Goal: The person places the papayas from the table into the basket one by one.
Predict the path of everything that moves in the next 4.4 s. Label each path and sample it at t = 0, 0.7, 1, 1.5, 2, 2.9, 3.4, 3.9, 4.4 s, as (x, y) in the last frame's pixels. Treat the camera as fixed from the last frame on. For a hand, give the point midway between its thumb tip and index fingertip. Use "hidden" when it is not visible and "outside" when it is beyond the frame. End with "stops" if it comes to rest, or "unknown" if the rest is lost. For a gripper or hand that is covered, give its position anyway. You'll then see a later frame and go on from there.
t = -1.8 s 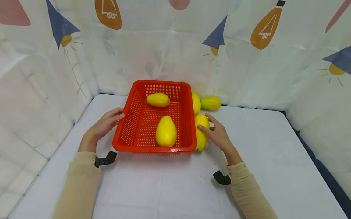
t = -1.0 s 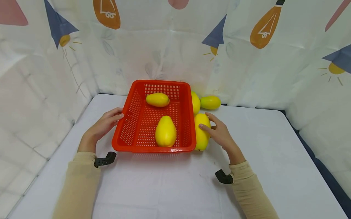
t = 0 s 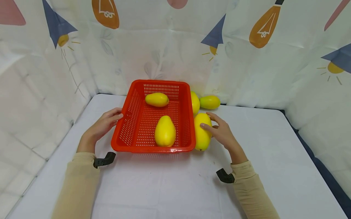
large yellow papaya: (202, 131) (203, 131) (203, 131) (205, 130) (206, 127) (204, 123) (200, 122) (196, 121) (190, 121)
right hand: (199, 118) (200, 118) (200, 118) (203, 116) (205, 114) (203, 109) (199, 108) (195, 107) (188, 106)

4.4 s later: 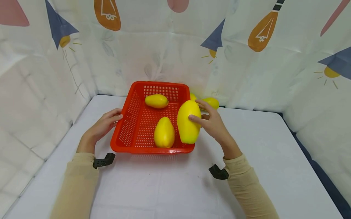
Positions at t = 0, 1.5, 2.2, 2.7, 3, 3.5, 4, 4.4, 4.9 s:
large yellow papaya: (189, 122) (167, 133) stops
right hand: (187, 108) (188, 110) (192, 109) stops

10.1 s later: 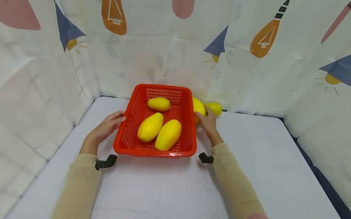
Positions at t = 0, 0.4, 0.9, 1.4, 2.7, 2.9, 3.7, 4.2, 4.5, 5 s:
large yellow papaya: (199, 109) (202, 105) (204, 102) (204, 100) (191, 98) (190, 99) (165, 114) stops
right hand: (195, 109) (201, 106) (203, 103) (203, 101) (191, 100) (190, 100) (186, 103) (189, 103) (192, 104) (199, 104)

